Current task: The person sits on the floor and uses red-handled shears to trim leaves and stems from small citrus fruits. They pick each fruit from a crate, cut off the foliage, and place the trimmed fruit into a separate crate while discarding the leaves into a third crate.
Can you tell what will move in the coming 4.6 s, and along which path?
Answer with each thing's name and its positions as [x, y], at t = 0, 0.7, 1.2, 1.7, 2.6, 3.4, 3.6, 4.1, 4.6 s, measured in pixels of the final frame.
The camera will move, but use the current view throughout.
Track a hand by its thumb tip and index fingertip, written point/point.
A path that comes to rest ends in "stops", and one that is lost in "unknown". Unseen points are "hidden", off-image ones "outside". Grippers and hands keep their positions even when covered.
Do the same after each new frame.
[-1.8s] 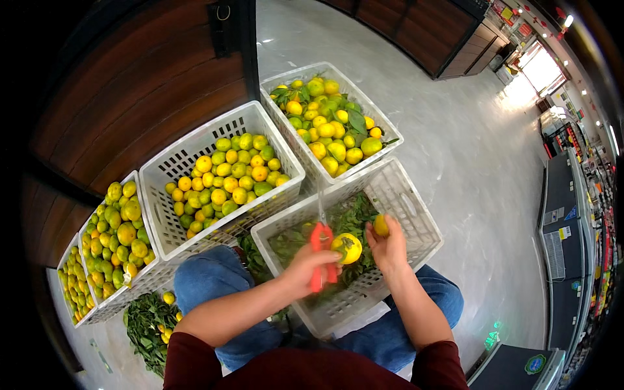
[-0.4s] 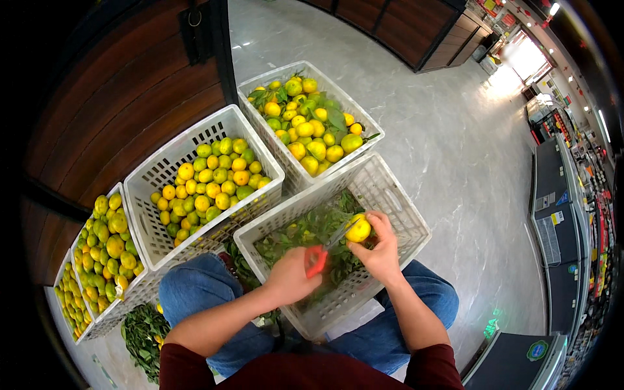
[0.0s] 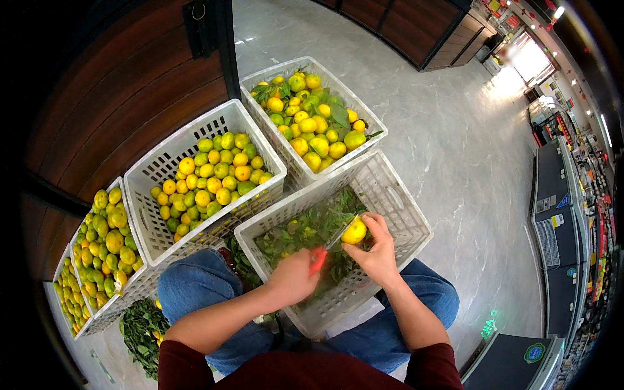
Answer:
red-handled shears: [323, 253] [339, 241] [272, 211] [260, 212] [257, 210] [271, 216] [290, 219] [310, 239] [315, 244]
yellow citrus fruit: hidden hidden hidden hidden hidden [316, 237] [323, 218] [359, 220] [350, 227]
left hand: [316, 271]/[305, 264] [339, 267]/[327, 249] [289, 240]/[281, 214] [281, 235]/[279, 217] [278, 232]/[278, 218] [289, 238]/[286, 222] [300, 245]/[289, 223] [297, 259]/[290, 235] [301, 265]/[291, 246]
right hand: [347, 245]/[358, 218] [350, 235]/[349, 235] [274, 229]/[270, 229] [311, 284]/[312, 281] [326, 276]/[329, 271] [316, 230]/[311, 224] [334, 215]/[323, 202] [348, 231]/[353, 211] [336, 241]/[355, 209]

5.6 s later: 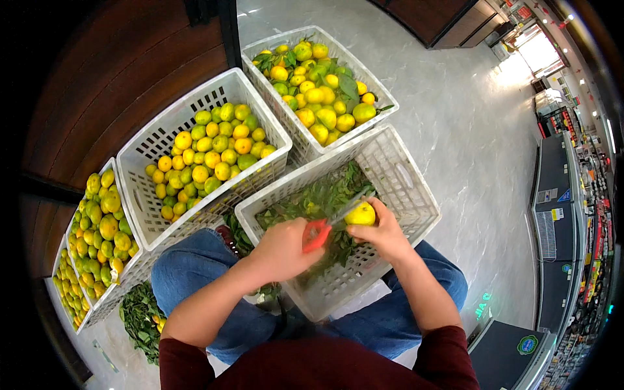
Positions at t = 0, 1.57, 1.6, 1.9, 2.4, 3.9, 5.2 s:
red-handled shears: [322, 229] [280, 223] [268, 220] [244, 190] [246, 185] [250, 182] [249, 180]
yellow citrus fruit: [360, 214] [204, 195] [191, 194] hidden hidden hidden hidden
left hand: [318, 250]/[301, 236] [296, 253]/[286, 207] [288, 250]/[279, 204] [269, 225]/[272, 196] [269, 219]/[274, 196] [270, 208]/[278, 195] [271, 210]/[287, 190]
right hand: [352, 229]/[355, 203] [232, 189]/[233, 176] [232, 188]/[231, 173] [296, 238]/[291, 235] [311, 258]/[309, 251] [326, 204]/[308, 211] [288, 252]/[287, 249]

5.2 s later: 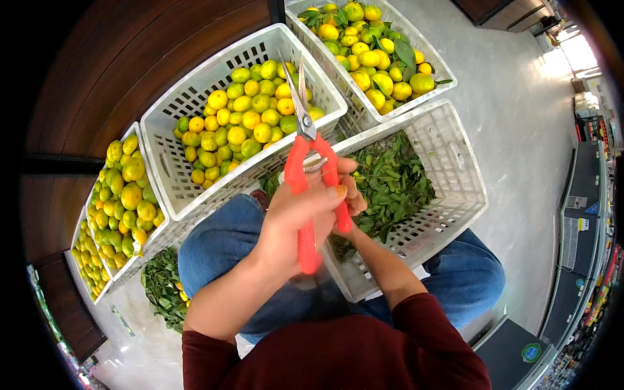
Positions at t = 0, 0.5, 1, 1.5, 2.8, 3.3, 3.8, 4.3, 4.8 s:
red-handled shears: [309, 151] [318, 147] [321, 152] [318, 152] [314, 156] [311, 150] [372, 189] [377, 200] [381, 205]
yellow-green citrus fruit with stem: hidden hidden hidden hidden hidden [379, 175] [429, 163] [420, 184] [423, 186]
yellow-green citrus fruit: hidden hidden [349, 239] hidden hidden [389, 198] [425, 202] [418, 223] [418, 222]
left hand: [338, 191]/[353, 165] [345, 181]/[356, 166] [340, 181]/[357, 171] [342, 184]/[352, 172] [336, 187]/[348, 174] [329, 176]/[343, 166] [358, 217]/[343, 193] [362, 224]/[350, 200] [364, 224]/[355, 210]
right hand: [325, 222]/[323, 218] [332, 221]/[335, 213] [340, 244]/[332, 238] [376, 218]/[375, 211] [342, 246]/[343, 244] [399, 170]/[373, 172] [454, 165]/[426, 162] [445, 182]/[411, 180] [451, 187]/[414, 181]

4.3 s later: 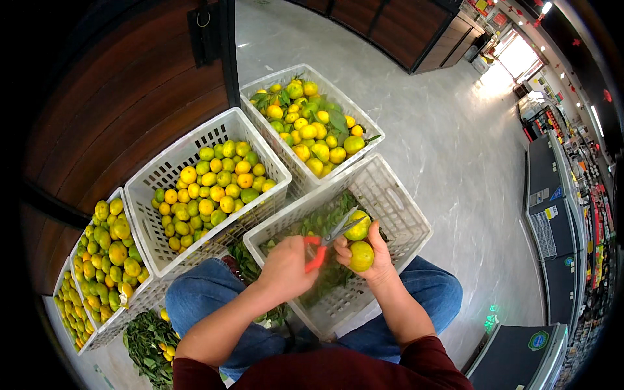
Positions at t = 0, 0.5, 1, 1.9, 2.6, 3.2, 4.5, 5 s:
red-handled shears: [323, 245] [328, 250] [338, 269] [245, 208] [254, 211] [254, 213] [269, 215] [314, 227]
yellow-green citrus fruit with stem: [356, 225] [360, 227] [263, 210] hidden hidden hidden hidden hidden
yellow-green citrus fruit: [361, 256] [362, 257] [266, 237] hidden hidden hidden hidden hidden
yellow-orange citrus fruit with leaves: hidden hidden hidden [299, 209] [311, 211] [322, 212] [337, 225] [334, 332]
green-yellow citrus fruit: hidden hidden hidden hidden [292, 220] hidden [335, 216] [330, 251]
left hand: [314, 266]/[301, 248] [318, 267]/[308, 257] [346, 275]/[339, 249] [262, 222]/[273, 217] [269, 228]/[280, 224] [270, 230]/[281, 226] [285, 232]/[288, 226] [327, 242]/[320, 233]
right hand: [377, 219]/[347, 224] [384, 222]/[352, 225] [277, 203]/[260, 203] [310, 291]/[298, 284] [295, 258]/[291, 252] [324, 230]/[313, 229] [349, 221]/[330, 220] [330, 265]/[328, 224]

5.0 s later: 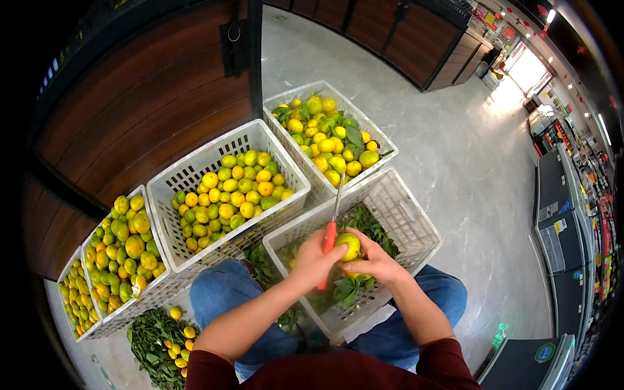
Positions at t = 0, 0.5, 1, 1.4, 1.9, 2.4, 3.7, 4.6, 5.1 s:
red-handled shears: [331, 232] [333, 230] [343, 250] [343, 251] [344, 254] [359, 275] [344, 257] [352, 263] [337, 244]
yellow-orange citrus fruit with leaves: [360, 274] [448, 239] [465, 211] [454, 211] [422, 218] [318, 248] [399, 225] [399, 226] [281, 219]
green-yellow citrus fruit: [347, 247] [384, 230] [397, 225] [389, 229] [378, 231] [255, 204] hidden hidden hidden
left hand: [342, 246]/[336, 238] [347, 242]/[340, 236] [342, 270]/[333, 246] [340, 267]/[330, 247] [335, 269]/[326, 258] [360, 285]/[356, 262] [337, 273]/[327, 259] [349, 278]/[335, 267] [346, 264]/[352, 240]
right hand: [345, 267]/[343, 230] [364, 249]/[367, 221] [371, 246]/[378, 222] [365, 251]/[374, 225] [362, 252]/[367, 233] [325, 228]/[332, 213] [394, 225]/[368, 240] [397, 232]/[373, 244] [329, 226]/[316, 218]

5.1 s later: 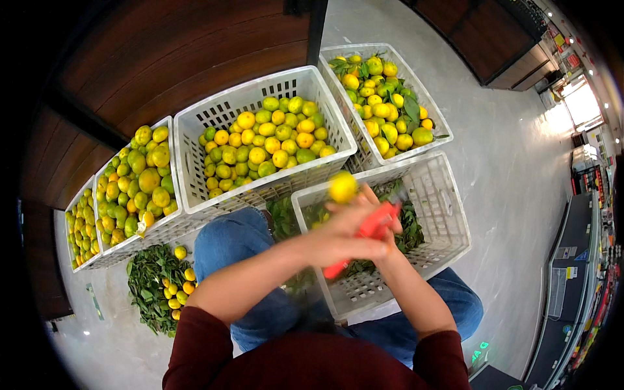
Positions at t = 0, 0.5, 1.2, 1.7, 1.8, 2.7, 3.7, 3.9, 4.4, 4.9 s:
red-handled shears: [378, 222] [267, 142] [285, 144] [290, 149] [291, 148] [314, 162] [371, 207] [376, 233] [383, 248] [383, 244]
green citrus fruit: [315, 225] [315, 225] [315, 225] [315, 225] [321, 224] [387, 206] hidden hidden hidden hidden
yellow citrus fruit with a leaf: [318, 212] [318, 212] [318, 212] [318, 212] [318, 212] [391, 230] [422, 232] [444, 228] [447, 236] [425, 237]
left hand: [383, 248]/[395, 222] [280, 159]/[303, 158] [295, 163]/[317, 165] [300, 169]/[320, 174] [299, 168]/[319, 175] [332, 186]/[335, 177] [366, 235]/[357, 206] [368, 253]/[363, 227] [375, 269]/[371, 241] [376, 267]/[367, 243]
right hand: [368, 198]/[355, 185] [316, 240]/[307, 231] [342, 232]/[344, 228] [325, 240]/[325, 232] [309, 238]/[308, 231] [398, 205]/[381, 199] [429, 210]/[419, 199] [453, 216]/[445, 199] [454, 225]/[450, 202] [438, 218]/[428, 196]

